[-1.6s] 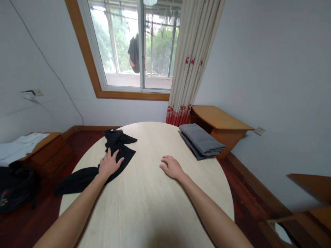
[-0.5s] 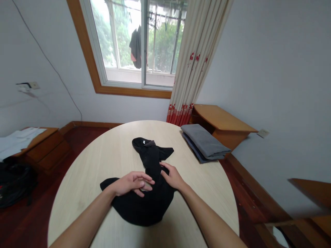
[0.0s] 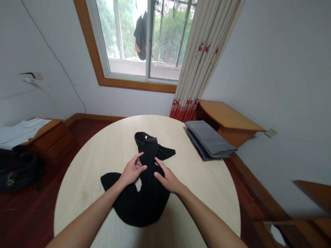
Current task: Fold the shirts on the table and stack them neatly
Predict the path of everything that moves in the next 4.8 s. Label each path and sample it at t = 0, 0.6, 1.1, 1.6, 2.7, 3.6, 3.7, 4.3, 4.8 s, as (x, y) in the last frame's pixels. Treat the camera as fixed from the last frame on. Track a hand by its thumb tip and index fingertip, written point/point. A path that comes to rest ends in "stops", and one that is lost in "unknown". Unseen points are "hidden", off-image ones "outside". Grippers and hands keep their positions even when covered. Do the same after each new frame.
black polo shirt: (148, 186) (151, 187) (148, 190) (145, 190) (142, 186) (141, 186) (141, 186) (141, 187) (143, 198)
left hand: (147, 165)/(144, 153) (147, 166)/(149, 160) (149, 170)/(140, 149) (144, 162)/(139, 148) (133, 155)/(131, 155) (138, 161)/(138, 150) (138, 161)/(139, 153) (129, 154)/(127, 156) (139, 165)/(143, 157)
right hand: (155, 174)/(154, 158) (162, 164)/(163, 151) (154, 176)/(152, 158) (159, 173)/(159, 154) (174, 159)/(172, 156) (175, 165)/(171, 155) (173, 169)/(168, 162) (192, 153)/(191, 150) (187, 164)/(179, 154)

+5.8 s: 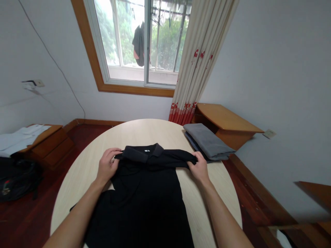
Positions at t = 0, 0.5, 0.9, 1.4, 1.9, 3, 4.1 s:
black polo shirt: (145, 196) (145, 197) (147, 197) (152, 193) (152, 169) (147, 178) (149, 183)
left hand: (119, 156)/(123, 155) (110, 155)/(116, 152) (118, 155)/(120, 154) (118, 156)/(120, 154) (121, 118)/(115, 111) (127, 177)/(132, 166) (128, 157)/(122, 148)
right hand: (189, 160)/(189, 157) (197, 161)/(200, 160) (190, 157)/(192, 160) (193, 158)/(194, 156) (188, 128)/(192, 122) (176, 188)/(177, 174) (183, 153)/(186, 150)

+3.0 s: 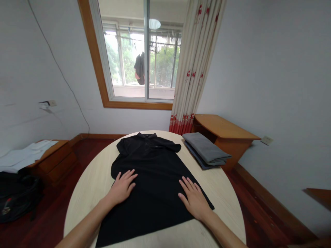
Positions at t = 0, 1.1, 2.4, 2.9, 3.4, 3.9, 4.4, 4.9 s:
black polo shirt: (151, 185) (153, 190) (150, 184) (149, 178) (148, 175) (153, 193) (153, 193) (147, 196)
left hand: (132, 184)/(137, 175) (133, 166)/(127, 158) (121, 155)/(117, 150) (139, 150)/(135, 146) (137, 146)/(133, 142) (140, 165)/(140, 159) (136, 174)/(135, 167) (113, 163)/(109, 161)
right hand: (179, 193)/(179, 181) (184, 161)/(187, 158) (172, 156)/(177, 151) (160, 149)/(164, 145) (161, 145)/(163, 142) (174, 158)/(173, 154) (179, 168)/(184, 163) (172, 168)/(172, 166)

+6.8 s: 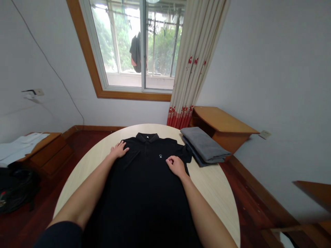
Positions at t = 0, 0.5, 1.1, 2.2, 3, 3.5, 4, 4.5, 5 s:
black polo shirt: (146, 187) (147, 183) (151, 193) (150, 195) (150, 194) (150, 194) (150, 193) (149, 190) (144, 188)
left hand: (128, 148)/(126, 144) (133, 148)/(130, 142) (135, 164)/(133, 156) stops
right hand: (168, 160)/(167, 163) (168, 160)/(167, 163) (181, 154)/(180, 152) (182, 154)/(182, 151) (181, 155)/(182, 151) (167, 164)/(170, 161) (178, 158)/(180, 153) (173, 148)/(174, 147) (161, 151)/(163, 146)

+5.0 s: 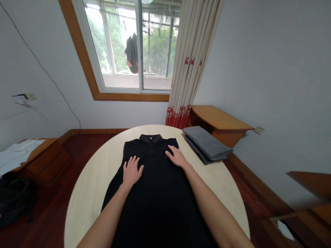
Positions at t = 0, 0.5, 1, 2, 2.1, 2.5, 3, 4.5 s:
black polo shirt: (154, 189) (157, 184) (154, 187) (158, 196) (158, 196) (158, 196) (158, 198) (173, 199)
left hand: (142, 165)/(139, 158) (142, 166)/(140, 158) (135, 152)/(132, 147) (142, 174)/(139, 165) (139, 179)/(136, 169) (135, 187)/(134, 176) (131, 190)/(129, 181) (156, 180)/(153, 176)
right hand: (167, 151)/(168, 146) (169, 158)/(170, 151) (169, 157)/(171, 149) (174, 167)/(175, 159) (178, 169)/(179, 161) (184, 173)/(182, 165) (183, 177)/(180, 169) (183, 177)/(180, 170)

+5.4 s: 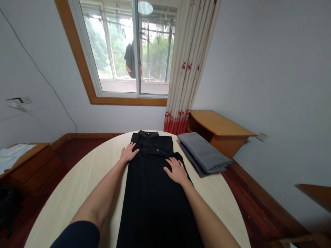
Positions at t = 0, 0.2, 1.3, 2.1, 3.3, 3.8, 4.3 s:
black polo shirt: (154, 185) (154, 187) (157, 216) (158, 198) (151, 190) (156, 197) (154, 198)
left hand: (138, 149)/(136, 143) (137, 152)/(134, 146) (133, 237)/(133, 219) (138, 147)/(133, 147) (142, 147)/(139, 142) (143, 176)/(143, 165) outside/(151, 234)
right hand: (165, 167)/(166, 159) (165, 169)/(166, 161) (154, 211)/(154, 205) (141, 237)/(134, 234) (160, 211)/(157, 209) (160, 206)/(156, 203) (162, 204)/(159, 201)

